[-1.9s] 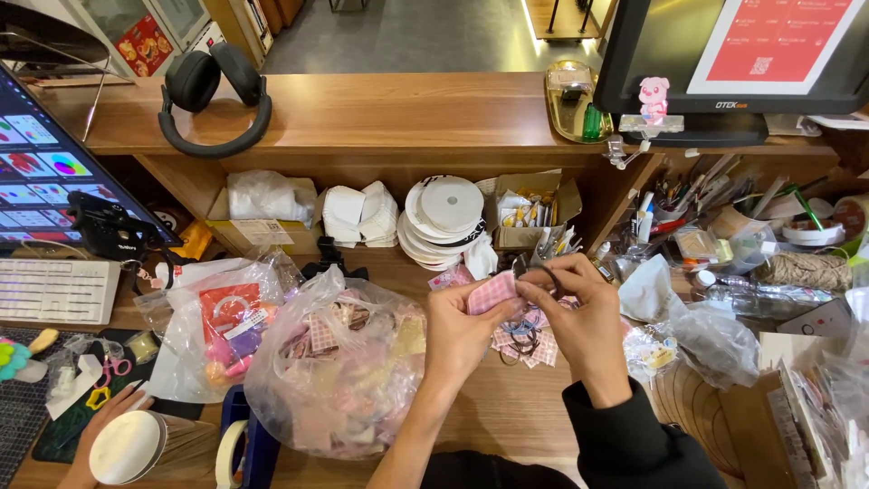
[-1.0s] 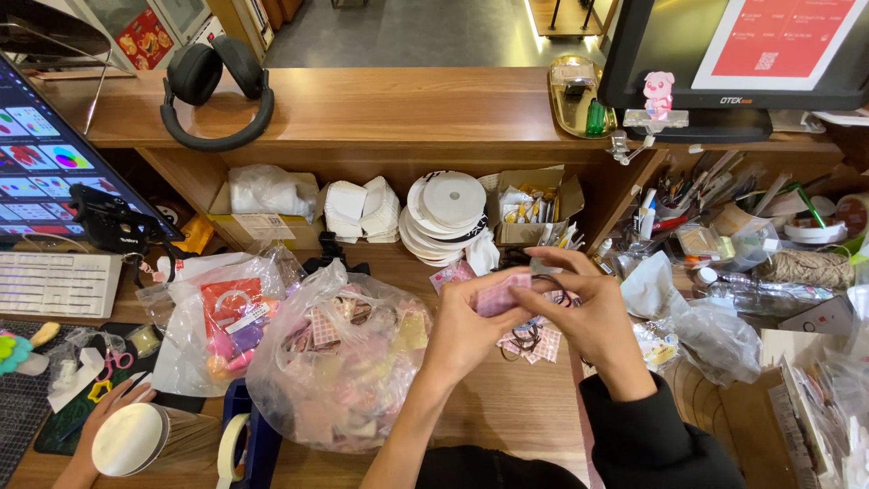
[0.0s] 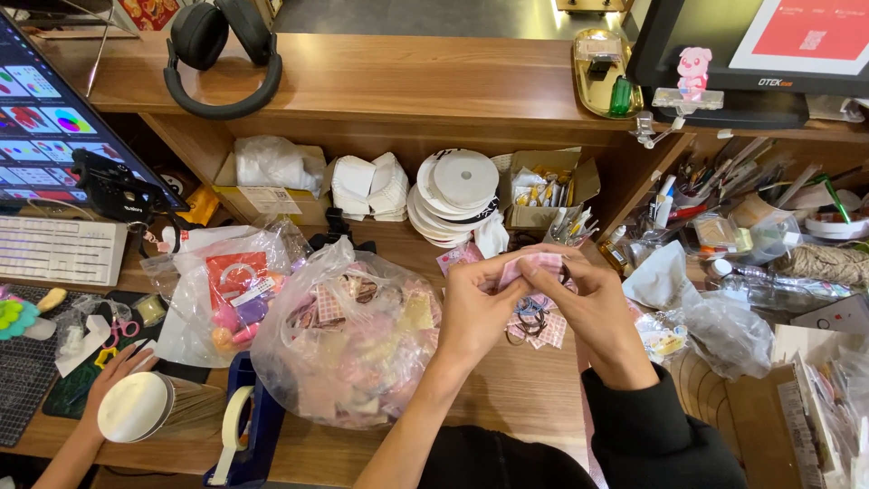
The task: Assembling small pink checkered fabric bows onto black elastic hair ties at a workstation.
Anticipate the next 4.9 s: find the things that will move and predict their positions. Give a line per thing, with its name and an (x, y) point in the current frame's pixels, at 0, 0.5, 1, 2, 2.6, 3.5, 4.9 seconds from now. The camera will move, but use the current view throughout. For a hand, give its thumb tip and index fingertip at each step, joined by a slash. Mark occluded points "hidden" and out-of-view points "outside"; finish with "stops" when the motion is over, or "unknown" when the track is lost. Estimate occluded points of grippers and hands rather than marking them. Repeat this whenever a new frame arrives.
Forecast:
left hand: (552, 271)/(549, 241) (531, 270)/(531, 247) (535, 272)/(528, 244) (539, 275)/(538, 257) (540, 272)/(539, 250) (527, 261)/(531, 246) (446, 306)/(446, 306)
right hand: (514, 271)/(514, 269) (534, 257)/(526, 259) (545, 264)/(524, 258) (564, 258)/(562, 248) (571, 252)/(557, 249) (579, 252)/(570, 241) (514, 335)/(517, 322)

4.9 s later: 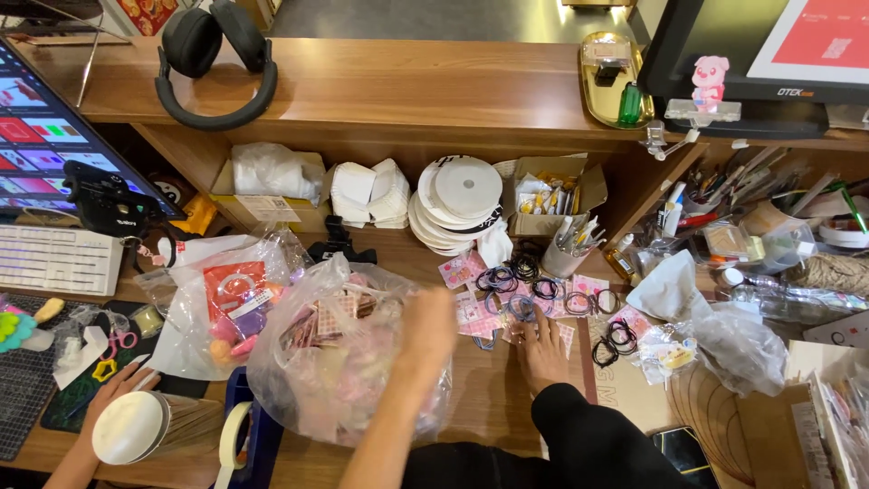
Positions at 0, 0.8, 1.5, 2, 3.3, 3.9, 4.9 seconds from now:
peach checkered pouch: hidden (503, 273) (543, 257) (552, 270) (490, 274) (494, 282) (521, 291)
blue-grey hair ties: (523, 310) hidden hidden hidden (618, 263) (551, 304) (583, 282)
left hand: (448, 317)/(448, 317) (508, 287)/(504, 282) (545, 272)/(554, 251) (558, 282)/(564, 260) (531, 271)/(518, 260) (533, 283)/(523, 266) (566, 313)/(549, 276)
right hand: (517, 343)/(520, 330) (546, 291)/(542, 275) (552, 274)/(554, 262) (565, 277)/(567, 269) (598, 274)/(610, 239) (545, 285)/(543, 281) (543, 280)/(563, 269)

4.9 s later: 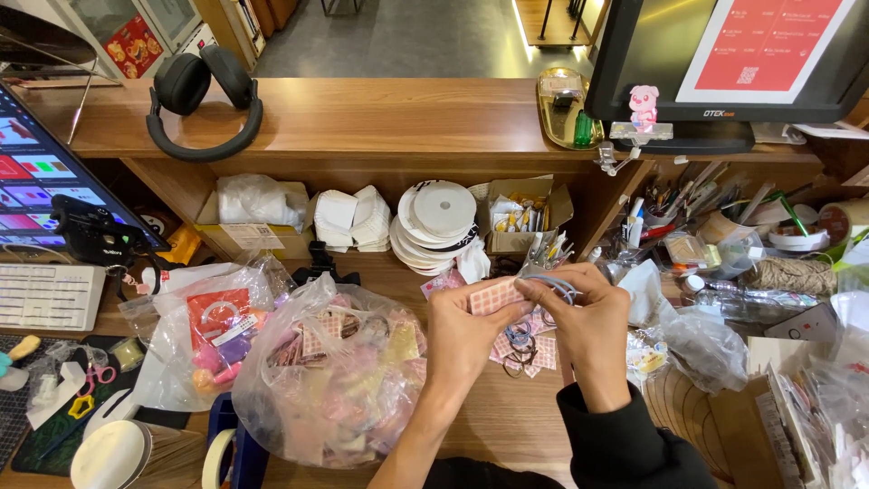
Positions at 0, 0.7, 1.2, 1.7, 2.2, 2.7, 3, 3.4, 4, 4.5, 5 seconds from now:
peach checkered pouch: (494, 296) (501, 292) (501, 290) (513, 292) (522, 270) (524, 272) (510, 276) (518, 292) (523, 289) (523, 290) (504, 298)
left hand: (536, 314)/(519, 281) (526, 298)/(525, 277) (532, 296)/(526, 271) (535, 284)/(529, 269) (532, 281)/(520, 257) (522, 280)/(511, 259) (524, 295)/(511, 272) (523, 289)/(516, 278) (537, 290)/(525, 273) (528, 276)/(525, 273) (532, 287)/(520, 279)
right hand: (514, 285)/(531, 275) (525, 283)/(538, 270) (535, 288)/(535, 276) (519, 304)/(518, 302) (525, 286)/(522, 281) (505, 309)/(503, 281) (539, 282)/(559, 241) (567, 262)/(565, 262) (554, 276)/(558, 270) (546, 276)/(553, 269) (526, 290)/(531, 284)

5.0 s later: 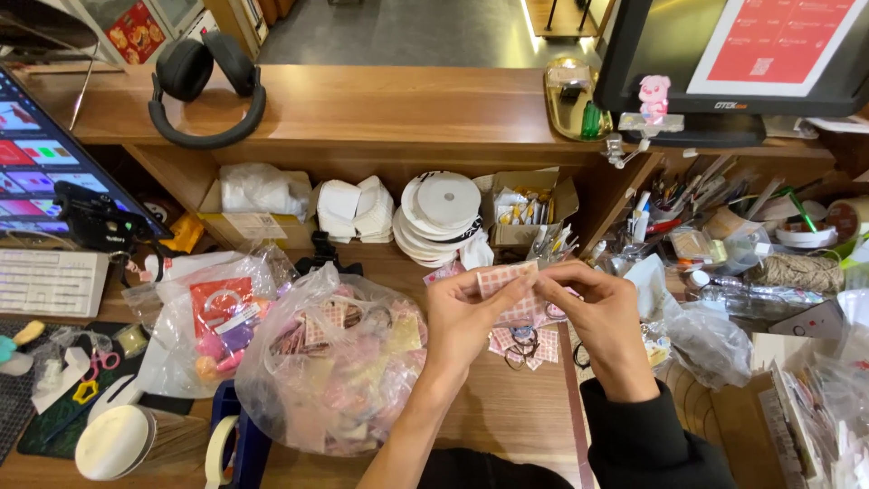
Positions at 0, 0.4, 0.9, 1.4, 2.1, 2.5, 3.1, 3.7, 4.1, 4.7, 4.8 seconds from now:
peach checkered pouch: (508, 291) (446, 300) hidden hidden hidden hidden hidden hidden hidden hidden hidden
pink checkered pouch: (443, 274) (443, 274) (443, 274) (443, 274) (443, 274) (453, 270) (487, 246) (512, 257) (523, 265) (497, 268) (491, 266)
light blue hair ties: hidden hidden hidden (534, 266) (534, 266) (545, 271) (546, 260) (547, 232) (549, 242) stops
left hand: (536, 281)/(524, 272) (449, 294)/(456, 286) (294, 325)/(303, 328) (400, 306)/(396, 296) (447, 294)/(441, 295) (458, 297)/(442, 304) (495, 279)/(479, 260) (520, 277)/(531, 311) (527, 290)/(544, 301) (519, 284)/(521, 271) (513, 276)/(519, 273)
right hand: (530, 284)/(535, 277) (503, 290)/(503, 287) (513, 337)/(520, 329) (527, 331)/(533, 332) (541, 327)/(543, 327) (535, 323)/(537, 324) (507, 281)/(519, 273) (526, 277)/(529, 262) (540, 270)/(544, 263) (533, 282)/(539, 267) (539, 282)/(542, 268)

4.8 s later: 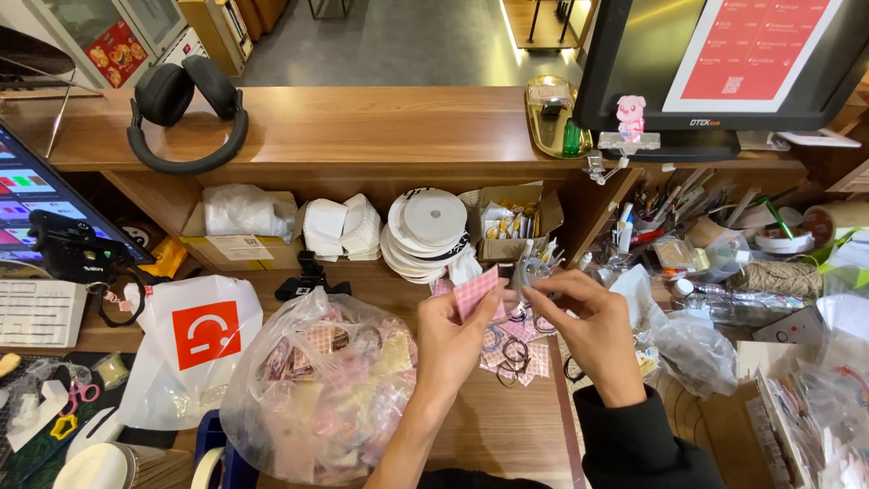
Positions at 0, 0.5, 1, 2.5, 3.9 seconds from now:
pink checkered pouch: (477, 292) (469, 291) (473, 297) (485, 309) (493, 314)
light blue hair ties: (532, 273) (493, 295) (491, 296) (512, 307) (529, 324)
left hand: (500, 295)/(506, 292) (493, 294)/(491, 284) (496, 300)/(496, 274) (507, 312)/(510, 280) (538, 323)/(533, 288)
right hand: (526, 299)/(529, 285) (530, 301)/(517, 289) (508, 295)/(510, 281) (518, 353)/(500, 305) (507, 311)/(510, 310)

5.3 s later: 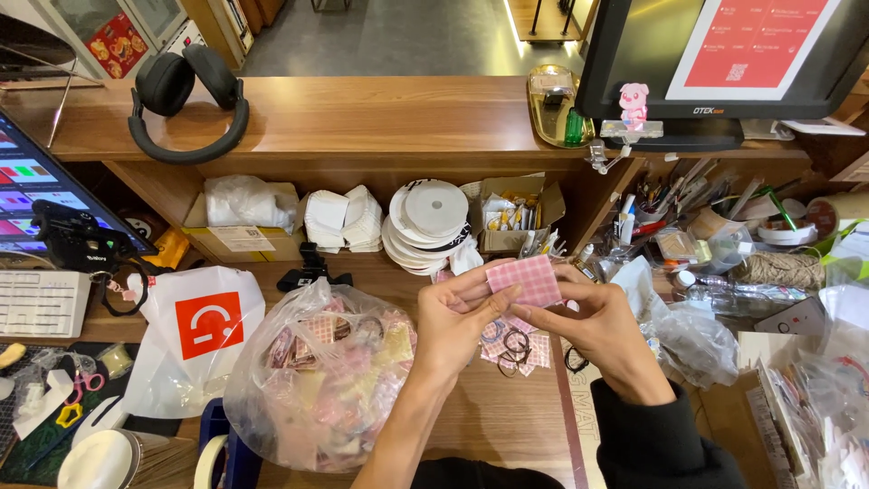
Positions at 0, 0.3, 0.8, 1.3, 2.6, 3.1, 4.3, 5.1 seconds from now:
large clear plastic bag of pouches: (323, 378) (323, 378) (323, 378) (323, 378) (323, 378) (323, 378) (333, 375) (329, 356)
left hand: (518, 290)/(507, 258) (530, 301)/(516, 259) (533, 295)/(518, 253) (524, 308)/(505, 270) (528, 292)/(514, 267) (505, 272)/(502, 270) (282, 334)/(278, 340) (426, 316)/(429, 307)
right hand: (513, 316)/(517, 292) (513, 309)/(510, 289) (517, 318)/(511, 296) (544, 273)/(558, 242) (548, 273)/(548, 270) (559, 263)/(563, 252) (517, 356)/(523, 349) (499, 335)/(503, 326)

